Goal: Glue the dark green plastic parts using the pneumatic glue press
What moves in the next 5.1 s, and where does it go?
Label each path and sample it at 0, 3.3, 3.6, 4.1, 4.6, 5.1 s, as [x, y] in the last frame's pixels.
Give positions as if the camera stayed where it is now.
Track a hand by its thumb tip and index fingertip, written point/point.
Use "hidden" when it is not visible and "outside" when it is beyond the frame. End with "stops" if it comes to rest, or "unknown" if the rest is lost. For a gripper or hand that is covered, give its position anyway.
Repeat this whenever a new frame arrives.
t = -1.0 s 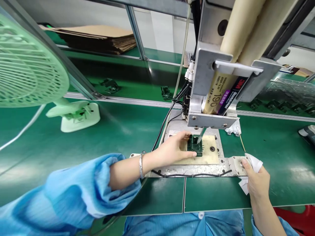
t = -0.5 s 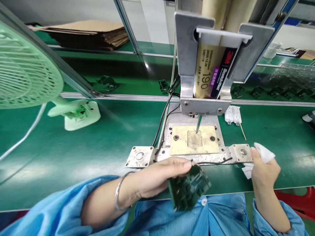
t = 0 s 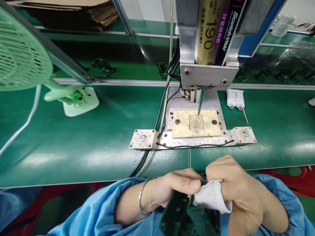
dark green plastic part: [190, 216] [143, 48] stops
dark green plastic part: [102, 68] [121, 105] [163, 123] [196, 119] stops
white wiping cloth: [213, 197] hidden [257, 146] [257, 146] [256, 143] [248, 139]
left hand: [199, 188]/[196, 203] [126, 109]/[125, 109] [161, 117]/[154, 108] [201, 125]/[195, 110] unknown

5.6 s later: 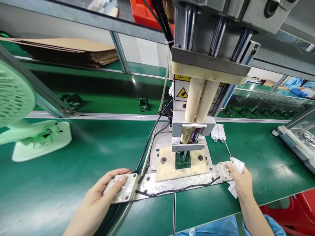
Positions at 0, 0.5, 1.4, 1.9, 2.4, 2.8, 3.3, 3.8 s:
left hand: [126, 176]/[128, 172] [126, 175]/[128, 171] [128, 175]/[128, 172] [127, 175]/[128, 172] [129, 174]/[129, 172] [129, 174]/[129, 172] [128, 174]/[128, 171] [186, 171]/[181, 147]

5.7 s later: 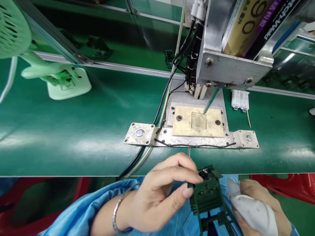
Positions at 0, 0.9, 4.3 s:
dark green plastic part: [211, 200] [202, 201] [150, 55]
dark green plastic part: [98, 48] [98, 48] [131, 93]
white wiping cloth: [252, 211] [236, 207] [261, 149]
left hand: [190, 191]/[206, 188] [195, 171]/[199, 178] [136, 99]/[134, 98]
right hand: [235, 199]/[237, 206] [216, 205]/[233, 218] [257, 140]/[257, 144]

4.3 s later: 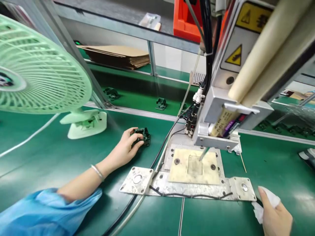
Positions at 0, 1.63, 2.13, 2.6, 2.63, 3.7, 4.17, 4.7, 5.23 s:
dark green plastic part: [142, 137] [199, 164] stops
white wiping cloth: [266, 202] hidden hidden [261, 191] [262, 192] [256, 192] stops
left hand: [145, 141]/[143, 139] [152, 173]/[156, 166] [149, 172]/[156, 165] [148, 176]/[153, 168] [148, 176]/[153, 168] unknown

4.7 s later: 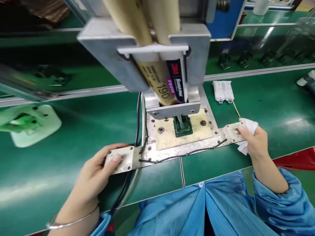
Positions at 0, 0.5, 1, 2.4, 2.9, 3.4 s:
dark green plastic part: [183, 125] [183, 125] [183, 125] outside outside outside
white wiping cloth: [248, 132] [247, 132] [246, 134] outside outside [244, 226]
left hand: [120, 152]/[123, 149] [123, 153]/[127, 148] [123, 151]/[116, 135] [178, 231]/outside outside outside
right hand: [236, 127]/[240, 120] [237, 127]/[240, 123] [237, 128]/[240, 123] outside unknown

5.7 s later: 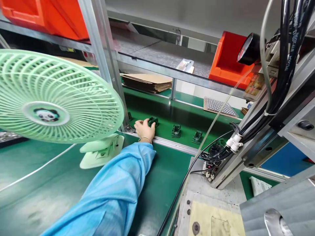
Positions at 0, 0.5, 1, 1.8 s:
dark green plastic part: [153, 123] [157, 146] [153, 183] outside
left hand: [155, 122]/[150, 118] [160, 146]/[156, 151] [153, 188]/[149, 182] outside/[223, 202]

